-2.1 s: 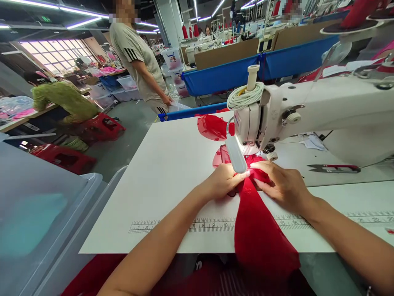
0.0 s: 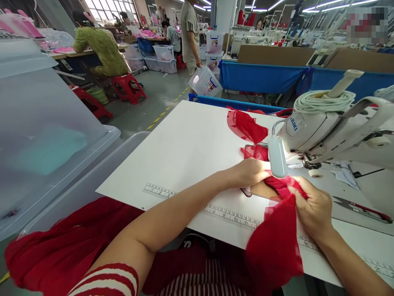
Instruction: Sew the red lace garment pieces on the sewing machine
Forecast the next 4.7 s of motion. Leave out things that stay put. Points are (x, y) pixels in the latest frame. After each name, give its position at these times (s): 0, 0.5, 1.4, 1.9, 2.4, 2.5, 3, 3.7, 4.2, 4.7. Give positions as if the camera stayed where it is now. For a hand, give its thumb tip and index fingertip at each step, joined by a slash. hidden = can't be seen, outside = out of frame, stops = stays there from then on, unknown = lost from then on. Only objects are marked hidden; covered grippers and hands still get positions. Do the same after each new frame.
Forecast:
red lace and mesh garment piece: (280, 210) (277, 208) (277, 197) (282, 198) (281, 197) (281, 197) (279, 195) (278, 193) (278, 191) (278, 189)
left hand: (267, 175)/(267, 182) (274, 192)/(265, 190) (255, 188)/(255, 195) (294, 213)/(257, 200) (290, 221)/(267, 196) (289, 220)/(269, 196) (285, 209)/(269, 190) (282, 217)/(267, 183) (277, 212)/(266, 179) (278, 217)/(267, 180)
right hand: (287, 184)/(283, 187) (286, 192)/(280, 200) (301, 196)/(283, 192) (302, 196)/(287, 197) (306, 201)/(287, 193) (307, 200)/(288, 194) (304, 200)/(287, 191) (305, 197)/(290, 191) (304, 194)/(287, 187) (305, 193)/(296, 194)

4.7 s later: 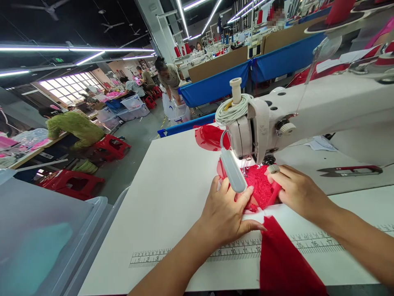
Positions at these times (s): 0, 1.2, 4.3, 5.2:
red lace and mesh garment piece: (262, 194) (265, 219) (257, 206) (264, 212)
left hand: (270, 232)/(250, 188) (250, 197)/(249, 201) (250, 198)/(245, 206) (278, 226)/(255, 206)
right hand: (289, 184)/(279, 191) (266, 198)/(259, 193) (270, 197)/(256, 191) (280, 188)/(265, 193)

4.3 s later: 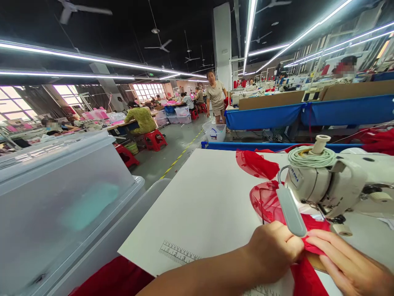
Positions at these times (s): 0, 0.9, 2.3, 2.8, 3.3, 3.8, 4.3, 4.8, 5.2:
red lace and mesh garment piece: (303, 259) (316, 270) (288, 220) (289, 226) (305, 235) (317, 275) (321, 287) (319, 284) (316, 275)
left hand: (295, 246)/(288, 252) (340, 295)/(300, 258) outside/(294, 264) outside/(293, 264) (319, 283)/(294, 248) outside/(302, 248) outside/(301, 249) (325, 295)/(298, 243) (328, 292)/(292, 240)
right hand: (324, 258)/(304, 241) (341, 253)/(319, 249) unknown

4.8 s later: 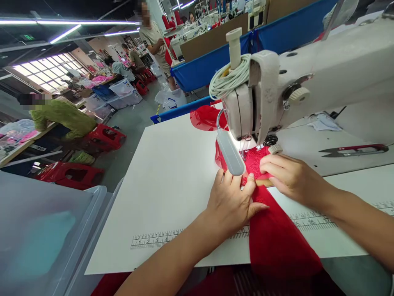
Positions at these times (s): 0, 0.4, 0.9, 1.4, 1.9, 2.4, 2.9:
red lace and mesh garment piece: (266, 201) (263, 197) (263, 199) (262, 194) stops
left hand: (270, 208)/(251, 177) (271, 205)/(246, 177) (274, 205)/(248, 172) (268, 199)/(246, 165) (276, 203)/(251, 169) (277, 205)/(250, 168) (277, 206)/(251, 172)
right hand: (272, 170)/(263, 178) (269, 166)/(259, 172) (266, 164)/(258, 170) (269, 162)/(256, 165) (263, 167)/(251, 169) stops

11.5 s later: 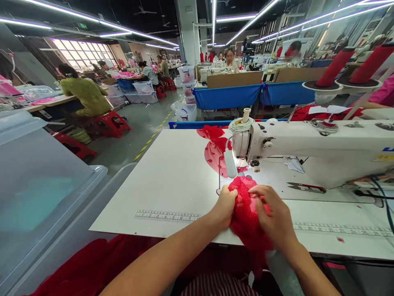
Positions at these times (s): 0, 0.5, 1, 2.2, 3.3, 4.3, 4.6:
left hand: (242, 192)/(235, 191) (222, 187)/(222, 175) (237, 189)/(234, 194) (233, 189)/(236, 187) (237, 193)/(238, 181) (243, 179)/(237, 176) (227, 177)/(229, 173)
right hand: (260, 195)/(252, 193) (246, 195)/(235, 186) (249, 193)/(237, 184) (246, 189)/(241, 187) (246, 189)/(242, 188) (244, 191)/(239, 178) (245, 192)/(237, 183)

